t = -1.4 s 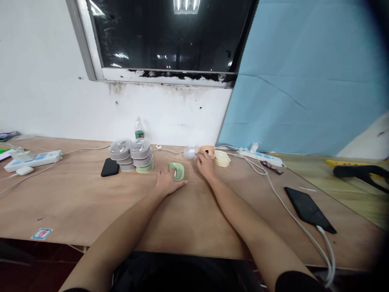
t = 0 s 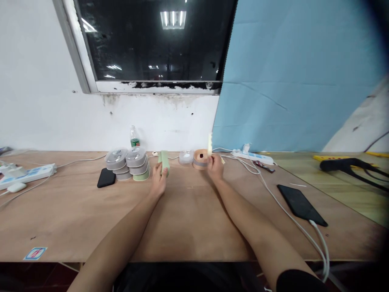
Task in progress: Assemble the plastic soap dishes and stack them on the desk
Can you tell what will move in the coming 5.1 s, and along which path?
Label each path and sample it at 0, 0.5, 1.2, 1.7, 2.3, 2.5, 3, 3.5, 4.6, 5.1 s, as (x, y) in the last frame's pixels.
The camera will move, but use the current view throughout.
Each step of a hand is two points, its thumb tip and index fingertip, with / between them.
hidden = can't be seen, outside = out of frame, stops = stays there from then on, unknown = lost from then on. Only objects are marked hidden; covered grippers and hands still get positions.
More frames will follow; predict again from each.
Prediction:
green soap dish shell: (164, 162) (176, 167) (168, 159) (202, 152) stops
cream soap dish tray: (210, 145) (216, 157) stops
grey soap dish shell: (136, 158) (136, 158) (136, 158) (136, 158) (136, 158) (136, 158) (136, 158) (137, 157) (171, 176) (172, 184)
clear plastic lid: (136, 155) (136, 155) (136, 155) (136, 155) (136, 155) (136, 155) (136, 155) (137, 154) (171, 173) (166, 160)
left hand: (165, 167)/(166, 163) (177, 176)/(177, 168) (168, 171)/(172, 165) (178, 177)/(176, 168) (178, 178)/(177, 171) (178, 178)/(178, 172) (171, 172)/(169, 164) (145, 163)/(141, 154) (173, 174)/(168, 167) (166, 169)/(166, 161)
right hand: (210, 157)/(208, 157) (221, 163)/(217, 160) (176, 177)/(169, 174) (207, 161)/(202, 155) (200, 159)/(204, 151) (201, 158)/(205, 152) (202, 160)/(207, 152) (190, 165)/(189, 158) (182, 171)/(181, 164) (175, 175)/(168, 170)

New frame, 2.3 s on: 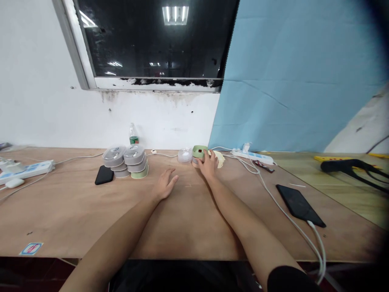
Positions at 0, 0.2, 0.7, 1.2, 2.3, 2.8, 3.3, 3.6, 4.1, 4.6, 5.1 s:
grey soap dish shell: (134, 156) (134, 156) (134, 156) (136, 156) (170, 175) (170, 183) (172, 177) (173, 176) (164, 167) (161, 163) (174, 168)
clear plastic lid: (134, 152) (134, 152) (134, 152) (136, 153) (170, 172) (165, 159) (183, 155) stops
cream soap dish tray: hidden hidden hidden hidden hidden hidden hidden hidden hidden (185, 151) (216, 153)
left hand: (177, 177)/(176, 170) (177, 177)/(177, 171) (170, 171)/(168, 164) (144, 162)/(141, 152) (172, 174)/(167, 166) (165, 168)/(165, 160) (178, 188)/(171, 174) (176, 183)/(172, 171) (164, 168)/(165, 167) (164, 167)/(160, 159) (177, 177)/(170, 164)
right hand: (199, 159)/(204, 151) (201, 158)/(205, 152) (202, 159)/(207, 152) (189, 165)/(189, 158) (181, 170)/(180, 163) (174, 174)/(167, 169) (187, 155)/(183, 153) (186, 161)/(180, 156) (172, 179)/(170, 181) (196, 160)/(193, 160) (221, 158)/(220, 158)

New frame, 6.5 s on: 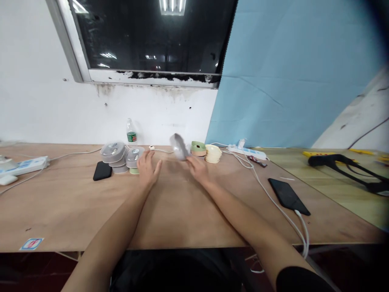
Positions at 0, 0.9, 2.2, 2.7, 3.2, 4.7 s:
grey soap dish shell: (179, 147) (199, 145) stops
grey soap dish shell: (134, 159) (149, 162) (170, 185) (176, 183) (178, 182) (175, 168)
clear plastic lid: (134, 155) (149, 159) (164, 153) (175, 137) (179, 151) (183, 151)
left hand: (160, 162)/(154, 152) (156, 167)/(150, 159) (158, 161)/(166, 159) (182, 178)/(173, 174) (187, 191)/(178, 176) (178, 175)/(171, 161)
right hand: (188, 163)/(183, 159) (199, 159)/(195, 157) (173, 173)/(170, 167) (178, 148)/(174, 146) (181, 149)/(179, 148) (230, 160)/(229, 161)

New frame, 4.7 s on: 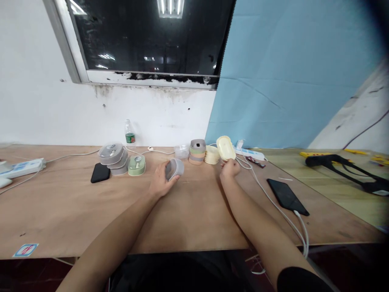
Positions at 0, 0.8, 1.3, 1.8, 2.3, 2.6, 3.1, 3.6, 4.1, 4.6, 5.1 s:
grey soap dish shell: (174, 169) (176, 170) (168, 166) (163, 162) (182, 148) (180, 146) (181, 145) (181, 145) (195, 138) (196, 145) (197, 143)
cream soap dish tray: (226, 148) (213, 151) stops
green soap dish shell: (137, 165) (137, 165) (137, 165) (137, 165) (138, 165) (143, 164) (161, 168) (166, 172) (165, 173) (164, 178) (164, 178)
clear plastic lid: (137, 162) (137, 162) (137, 162) (137, 162) (138, 162) (143, 162) (160, 164) (165, 168) (165, 169) (162, 160) (160, 151)
left hand: (177, 176)/(170, 162) (179, 178)/(172, 163) (169, 170)/(164, 158) (153, 160)/(162, 160) (157, 170)/(150, 164) (160, 169)/(153, 160) (165, 173)/(161, 165) (168, 174)/(165, 167) (170, 174)/(165, 167) (161, 163)/(158, 158) (153, 159)/(153, 153)
right hand: (229, 161)/(228, 162) (215, 156)/(222, 153) (190, 168)/(189, 160) (177, 174)/(170, 171) (182, 145)/(180, 145) (179, 148)/(176, 146) (176, 173)/(172, 169) (181, 147)/(177, 146) (196, 142)/(192, 140) (191, 146)/(189, 143) (156, 166)/(154, 165)

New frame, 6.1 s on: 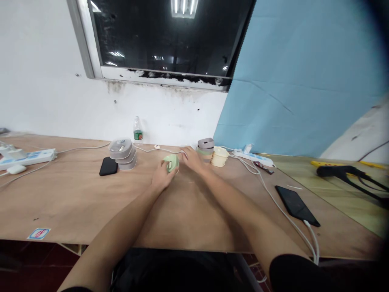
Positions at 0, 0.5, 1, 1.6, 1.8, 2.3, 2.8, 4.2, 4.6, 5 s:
green soap dish shell: (172, 163) (175, 161) (170, 163) (175, 166) (174, 166) (181, 170) (195, 170) (210, 166) stops
cream soap dish tray: hidden (177, 162) (236, 135) (221, 149) stops
grey soap dish shell: (120, 149) (120, 149) (120, 149) (120, 149) (120, 149) (120, 149) (123, 148) (185, 181) (180, 189) (180, 189)
clear plastic lid: (120, 145) (120, 145) (120, 145) (120, 145) (120, 145) (120, 145) (122, 145) (184, 177) (180, 169) (190, 166)
left hand: (176, 168)/(170, 163) (169, 163)/(173, 161) (156, 157)/(169, 163) (161, 158)/(172, 166) (161, 158)/(172, 166) (166, 160)/(164, 162) (139, 151)/(121, 143) (179, 185)/(177, 169) (170, 166)/(171, 171) (178, 176)/(176, 165)
right hand: (184, 154)/(180, 150) (174, 175)/(175, 178) (229, 146)/(226, 146) (226, 154)/(224, 150) (215, 158)/(214, 154) (179, 185)/(175, 177) (189, 172)/(190, 165) (195, 168)/(192, 166) (189, 172)/(186, 168) (200, 163)/(198, 159)

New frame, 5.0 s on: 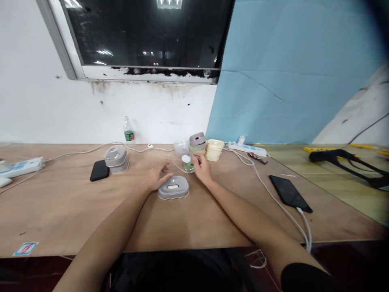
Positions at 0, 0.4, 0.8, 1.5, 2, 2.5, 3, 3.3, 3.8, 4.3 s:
grey soap dish shell: (174, 187) (174, 187) (174, 187) (174, 187) (177, 188) (174, 183) (176, 174) (178, 169) (193, 161) (194, 171)
clear plastic lid: (183, 163) (172, 166) (169, 158) (181, 146) stops
left hand: (171, 174)/(170, 164) (165, 166)/(165, 163) (160, 161)/(159, 156) (171, 173)/(171, 170) (179, 183)/(176, 173) (171, 173)/(171, 171) (176, 184)/(168, 160) (170, 174)/(167, 158) (176, 182)/(175, 168) (180, 200)/(182, 181)
right hand: (193, 159)/(192, 155) (179, 173)/(178, 161) (179, 167)/(177, 165) (185, 141)/(185, 138) (184, 181)/(181, 173) (180, 193)/(178, 182) (186, 170)/(187, 175) (190, 167)/(189, 168) (203, 157)/(203, 157) (202, 159)/(203, 157)

